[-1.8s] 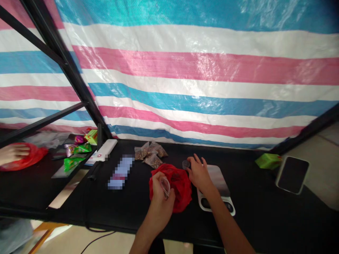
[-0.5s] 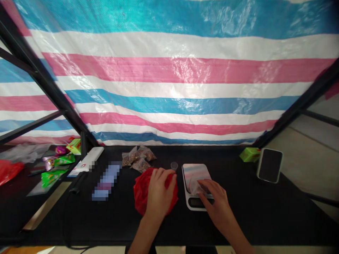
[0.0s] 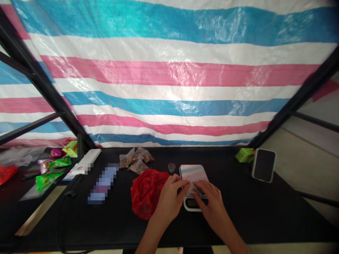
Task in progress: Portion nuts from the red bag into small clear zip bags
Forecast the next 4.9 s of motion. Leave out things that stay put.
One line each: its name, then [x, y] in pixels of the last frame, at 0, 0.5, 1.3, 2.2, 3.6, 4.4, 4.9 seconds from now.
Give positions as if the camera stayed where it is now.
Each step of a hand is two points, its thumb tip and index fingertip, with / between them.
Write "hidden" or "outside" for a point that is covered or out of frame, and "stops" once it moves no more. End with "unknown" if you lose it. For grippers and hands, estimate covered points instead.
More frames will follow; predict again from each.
red plastic bag: [148, 193] [154, 194] [159, 198] [159, 195] [149, 182] stops
small clear zip bag: [192, 188] [191, 182] [198, 183] [196, 181] [154, 162] [153, 159] [152, 158]
left hand: [188, 184]/[193, 182] [142, 183]/[135, 175] [155, 202]/[160, 182] [153, 185]/[156, 171] [154, 159]/[156, 163] [158, 162]/[159, 163] [158, 163]/[159, 164]
right hand: [194, 193]/[193, 184] [187, 188]/[185, 173] [167, 205]/[162, 192] [196, 180]/[196, 168] [162, 159]/[161, 161] [161, 161]/[162, 164] [161, 162]/[160, 164]

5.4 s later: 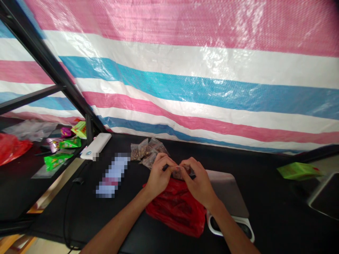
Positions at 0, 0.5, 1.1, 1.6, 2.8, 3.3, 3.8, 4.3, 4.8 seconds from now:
small clear zip bag: [177, 171] [178, 163] stops
small clear zip bag: [150, 160] [157, 164] [160, 165] [170, 170] [174, 169] [175, 171] [177, 172] [176, 170] [180, 182]
left hand: [177, 165]/[176, 169] [152, 152]/[150, 149] [158, 156]/[156, 156] [176, 165]/[171, 166] [180, 172]/[178, 161] [181, 173]/[180, 162] [180, 174]/[179, 166] [174, 167]/[173, 167] [174, 187]/[177, 165]
right hand: [181, 167]/[179, 169] [182, 167]/[181, 165] [176, 176]/[170, 175] [174, 172]/[172, 169] [177, 175]/[177, 173] [180, 173]/[177, 165] [181, 176]/[177, 167] [183, 168]/[180, 159] [184, 183]/[180, 167]

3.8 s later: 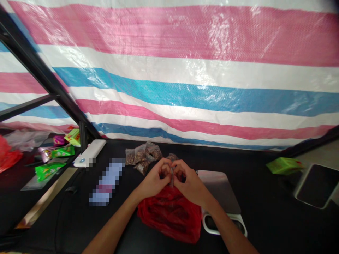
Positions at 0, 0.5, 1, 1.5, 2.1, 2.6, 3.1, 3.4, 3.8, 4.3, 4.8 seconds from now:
small clear zip bag: [172, 157] [172, 157] [172, 157] [172, 157] [172, 157] [172, 157] [172, 157] [172, 157] [172, 157] [166, 160] [171, 163]
small clear zip bag: [171, 174] [171, 171] [173, 182] [172, 191] [173, 196] [175, 192] [176, 182] [184, 161] [197, 159] stops
left hand: [174, 176]/[174, 168] [167, 169]/[167, 169] [168, 188]/[171, 167] [172, 208]/[178, 188] [171, 214]/[181, 195] [175, 208]/[180, 199] [177, 193]/[182, 186] [171, 172]/[173, 162] [166, 171]/[168, 170] [166, 169]/[168, 171] [168, 166]/[168, 168]
right hand: [175, 178]/[171, 169] [177, 170]/[174, 161] [178, 184]/[173, 168] [175, 193]/[172, 186] [178, 189]/[176, 189] [179, 183]/[176, 178] [181, 169]/[180, 170] [194, 155]/[196, 152] [205, 154]/[207, 150] [181, 168]/[178, 165] [177, 172]/[177, 177]

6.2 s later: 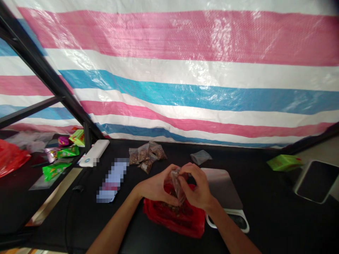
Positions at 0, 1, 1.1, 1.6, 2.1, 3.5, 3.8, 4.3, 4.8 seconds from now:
red plastic bag: [174, 212] [174, 212] [174, 212] [174, 206] [176, 207] [176, 207] [178, 210] [178, 204] [177, 205]
small clear zip bag: [177, 186] [180, 189] [181, 188] [198, 155] [199, 156] [206, 158] stops
left hand: [178, 210]/[182, 177] [175, 202]/[183, 187] [176, 203]/[183, 185] [170, 176]/[173, 177] [174, 171]/[178, 169] [178, 172]/[179, 172] [176, 184]/[179, 185] [170, 175]/[174, 174] [153, 155]/[149, 148]
right hand: [182, 177]/[181, 177] [184, 178]/[183, 182] [185, 177]/[183, 180] [203, 152]/[205, 149] [204, 152]/[204, 149] [217, 156]/[214, 154] [218, 154]/[215, 152] [210, 155]/[206, 152] [211, 155]/[207, 152]

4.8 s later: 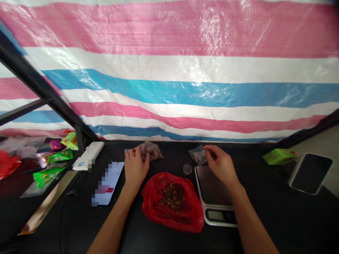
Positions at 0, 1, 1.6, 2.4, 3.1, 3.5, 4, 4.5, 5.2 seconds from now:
small clear zip bag: [140, 151] [168, 170] [167, 170] [170, 170] [169, 168] [172, 166] [172, 185] [172, 181] [175, 186]
left hand: [148, 154]/[144, 148] [162, 159]/[165, 155] [169, 168]/[170, 173] [171, 169]/[171, 175] [167, 175]/[167, 178] [166, 173]/[167, 178] [167, 186]/[169, 170] [175, 201]/[179, 181] [176, 205]/[181, 190]
right hand: [207, 152]/[203, 149] [180, 168]/[177, 168] [172, 172]/[170, 172] [174, 172]/[173, 173] [177, 171]/[176, 174] [179, 164]/[176, 155] [174, 176]/[170, 168] [176, 184]/[171, 169] [175, 188]/[172, 179]

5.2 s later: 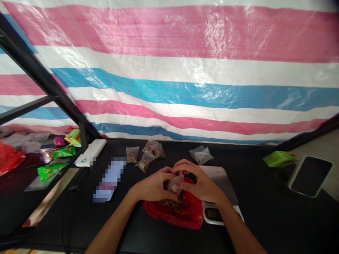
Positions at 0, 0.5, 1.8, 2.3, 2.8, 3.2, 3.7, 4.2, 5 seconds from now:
small clear zip bag: [176, 184] [174, 186] [175, 169] [186, 160] stops
small clear zip bag: [145, 162] [145, 162] [145, 162] [147, 158] [171, 168] [172, 170] [172, 172] stops
left hand: [177, 203]/[182, 189] [177, 204]/[182, 189] [171, 173]/[173, 168] [156, 159]/[154, 150] [173, 176]/[177, 165] [172, 170]/[171, 173] [172, 171]/[171, 177] [171, 169]/[169, 176] [165, 176]/[162, 178]
right hand: [176, 187]/[173, 178] [177, 179]/[178, 183] [183, 166]/[182, 166] [197, 156]/[191, 153] [177, 170]/[177, 173] [176, 171]/[175, 174] [175, 173]/[175, 176] [174, 175]/[173, 176] [179, 168]/[179, 170]

